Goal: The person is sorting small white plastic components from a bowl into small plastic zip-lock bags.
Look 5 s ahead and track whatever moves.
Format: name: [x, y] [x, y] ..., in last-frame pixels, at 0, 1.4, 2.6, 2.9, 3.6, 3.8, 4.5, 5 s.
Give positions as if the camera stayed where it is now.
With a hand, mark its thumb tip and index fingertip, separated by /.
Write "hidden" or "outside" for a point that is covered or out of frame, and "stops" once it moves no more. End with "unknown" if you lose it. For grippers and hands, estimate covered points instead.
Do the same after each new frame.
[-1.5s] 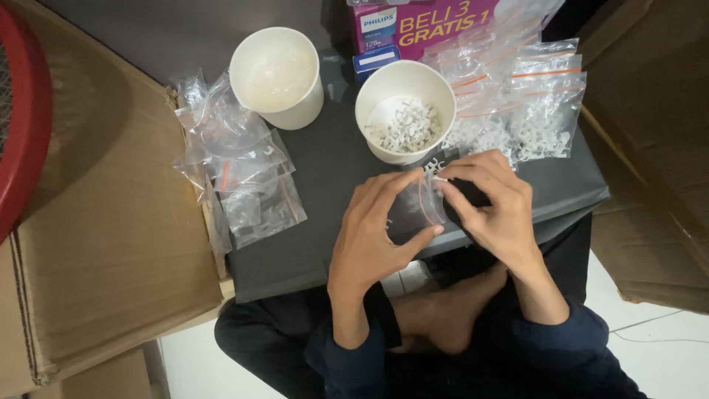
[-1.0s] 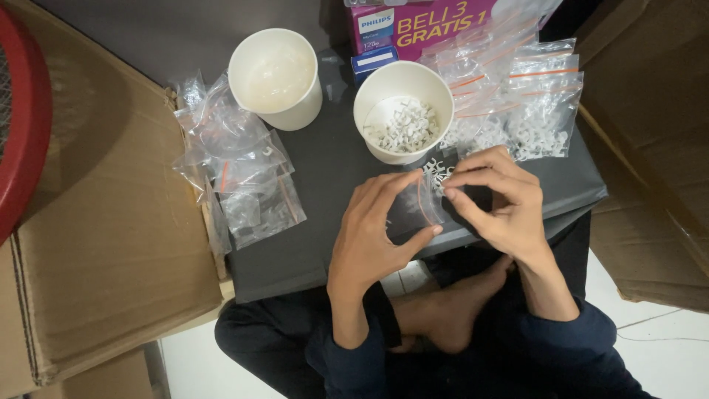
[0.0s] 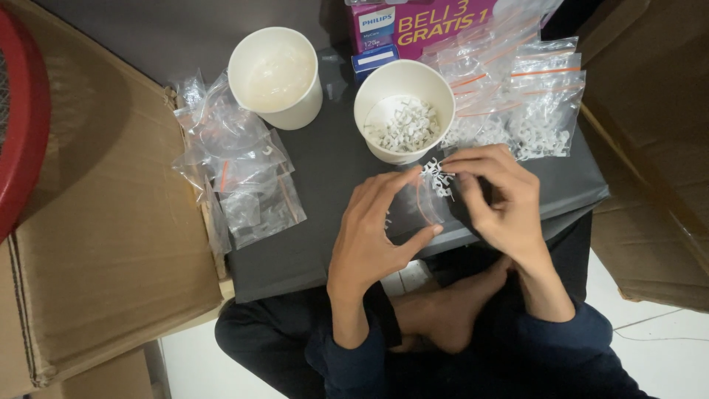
white plastic cable clip: hidden hidden hidden hidden [454, 164] [453, 166] [445, 195] hidden
left hand: [439, 229]/[420, 166] [438, 229]/[423, 167] [436, 228]/[417, 166] [439, 227]/[418, 167] [433, 220]/[397, 173] [442, 226]/[421, 164] [439, 229]/[424, 169] [436, 227]/[418, 171]
right hand: [464, 167]/[445, 169] [451, 181]/[449, 176] [435, 171]/[434, 152] [434, 172]/[428, 162] [458, 165]/[460, 159] [455, 170]/[460, 165] [450, 202]/[459, 196] [431, 181]/[426, 171]

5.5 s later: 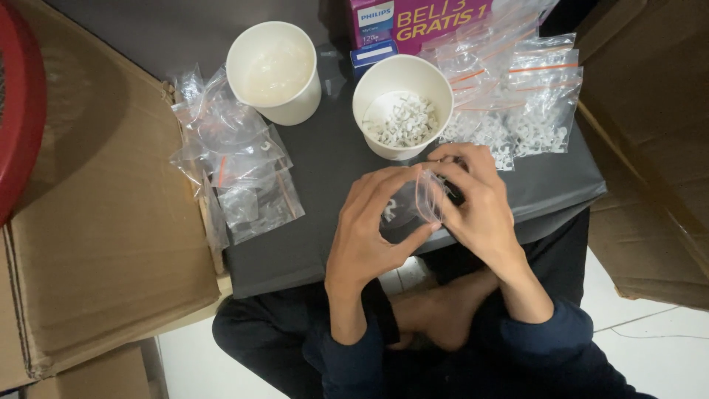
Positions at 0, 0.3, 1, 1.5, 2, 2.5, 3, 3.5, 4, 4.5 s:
small clear zip-lock bag: [411, 199] [413, 197] [415, 199] [404, 192] [405, 194] [413, 198] [414, 199] [408, 195] [403, 171] [386, 171]
white plastic cable clip: hidden [457, 183] [442, 198] hidden hidden hidden hidden hidden hidden hidden
white plastic cable clip: hidden hidden hidden hidden hidden [461, 182] [408, 204] hidden hidden hidden
left hand: [436, 223]/[419, 170] [435, 218]/[417, 169] [438, 221]/[424, 170] [430, 211]/[405, 161] [433, 215]/[409, 163] [436, 221]/[420, 165] [438, 223]/[422, 167] [434, 216]/[412, 163] [404, 191]/[390, 164] [398, 193]/[389, 173]
right hand: [429, 179]/[423, 170] [451, 187]/[463, 173] [446, 194]/[449, 193] [457, 169]/[449, 153] [433, 182]/[428, 175] [459, 189]/[474, 182] [460, 179]/[458, 181] [421, 240]/[421, 190] [442, 170]/[465, 111] [417, 196]/[428, 146]

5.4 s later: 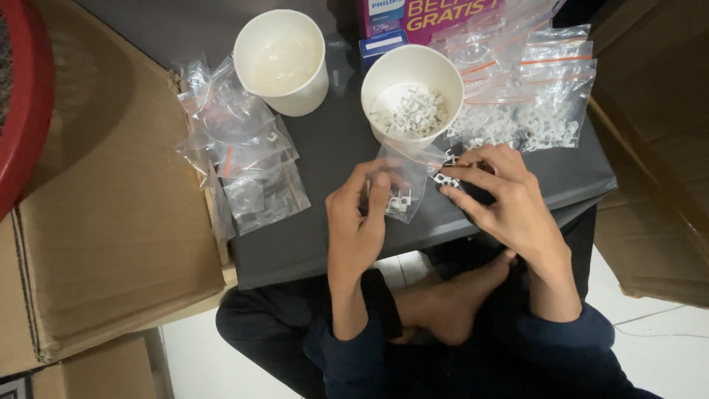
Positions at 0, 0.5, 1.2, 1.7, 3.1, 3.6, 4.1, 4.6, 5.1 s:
small clear zip-lock bag: [405, 183] [411, 181] [432, 185] [419, 182] [413, 166] [427, 176] [393, 172] [410, 165] [399, 167]
white plastic cable clip: hidden hidden hidden hidden [472, 152] [443, 159] hidden hidden hidden
left hand: [381, 170]/[401, 164] [374, 172]/[403, 163] [403, 180]/[423, 163] [391, 174]/[418, 163] [423, 186]/[410, 162] [423, 198]/[416, 173] [406, 183]/[400, 166] [410, 185]/[399, 168] [401, 178]/[401, 174]
right hand: [444, 187]/[445, 171] [472, 158]/[468, 158] [466, 155]/[462, 155] [494, 144]/[472, 142] [468, 157]/[485, 137] [459, 168]/[472, 140] [411, 193]/[417, 152] [420, 189]/[429, 149] [431, 180]/[430, 158]

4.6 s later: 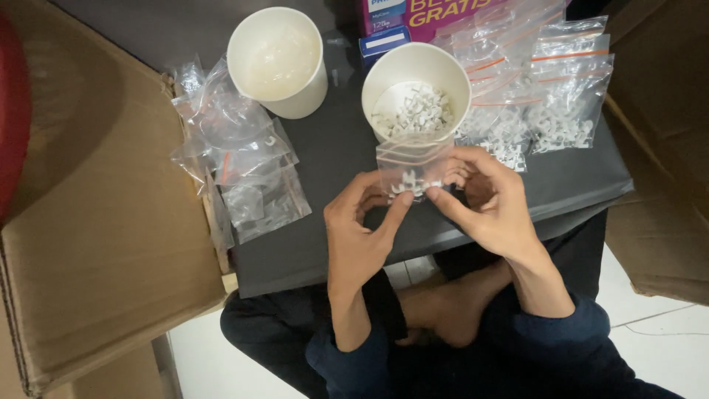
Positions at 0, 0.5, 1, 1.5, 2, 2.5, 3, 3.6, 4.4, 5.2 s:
small clear zip-lock bag: [413, 170] [402, 172] [383, 168] [405, 178] [433, 179] [421, 173] [416, 169] [430, 178] [441, 176] [394, 175]
white plastic cable clip: hidden hidden [445, 181] [469, 170] [498, 158] hidden hidden hidden hidden hidden
white plastic cable clip: hidden hidden hidden hidden hidden hidden [467, 180] [464, 176] [475, 149] hidden
left hand: [414, 191]/[403, 174] [404, 184]/[404, 180] [383, 177]/[395, 177] [373, 177]/[404, 197] [416, 190]/[420, 172] [402, 185]/[411, 173] [402, 182]/[410, 164] [418, 188]/[418, 178] [420, 199]/[422, 178] [375, 177]/[406, 164]
right hand: [424, 194]/[434, 152] [436, 185]/[434, 162] [448, 188]/[445, 170] [442, 181]/[441, 180] [490, 163]/[510, 153] [471, 196]/[476, 168] [468, 192]/[470, 173] [467, 182]/[469, 177] [477, 157]/[493, 143] [463, 183]/[461, 166]

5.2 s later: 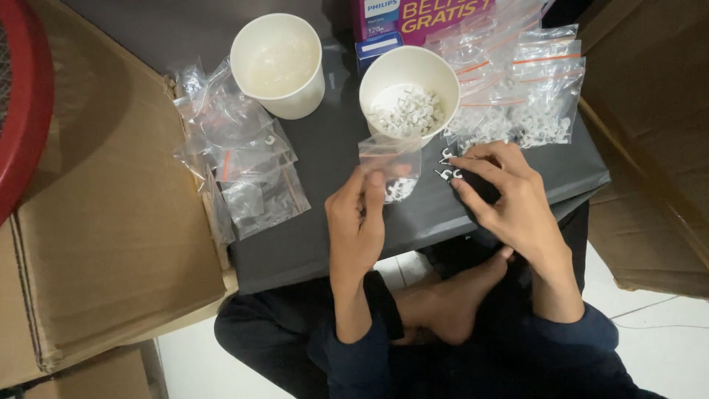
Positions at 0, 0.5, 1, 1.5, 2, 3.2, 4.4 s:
small clear zip-lock bag: [391, 170] [401, 177] [411, 170] [413, 174] [398, 168] [421, 168] [408, 168]
left hand: [373, 170]/[402, 159] [398, 176]/[403, 177] [407, 177]/[417, 173] [409, 183]/[414, 162] [419, 187]/[409, 165] [419, 186]/[416, 183] [411, 183]/[398, 171]
right hand: [455, 180]/[452, 164] [456, 181]/[455, 173] [478, 153]/[475, 157] [447, 140]/[430, 133] [436, 179]/[431, 155] [429, 187]/[433, 185] [449, 182]/[448, 170]

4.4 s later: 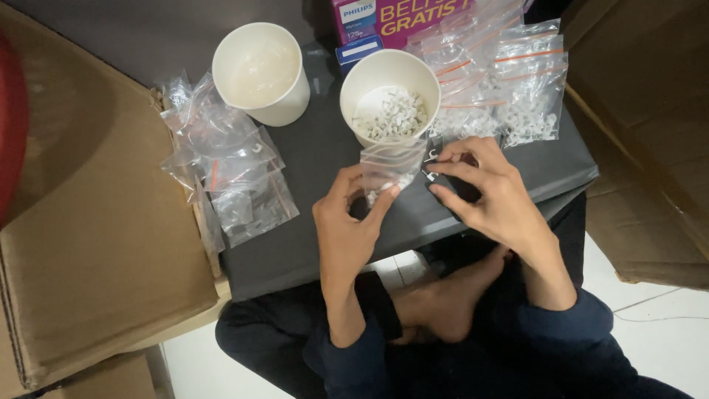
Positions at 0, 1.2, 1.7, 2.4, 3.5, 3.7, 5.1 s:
white plastic cable clip: hidden hidden hidden [435, 170] [430, 157] [421, 151] hidden
left hand: [394, 186]/[382, 174] [382, 185]/[389, 172] [369, 185]/[381, 169] [389, 188]/[385, 177] [358, 180]/[391, 168] [370, 183]/[391, 171] [371, 185]/[392, 162]
right hand: [434, 183]/[432, 171] [405, 146]/[395, 132] [398, 188]/[405, 138] [453, 160]/[447, 156] [435, 157]/[437, 151] [424, 159]/[431, 149] [430, 150]/[434, 136]

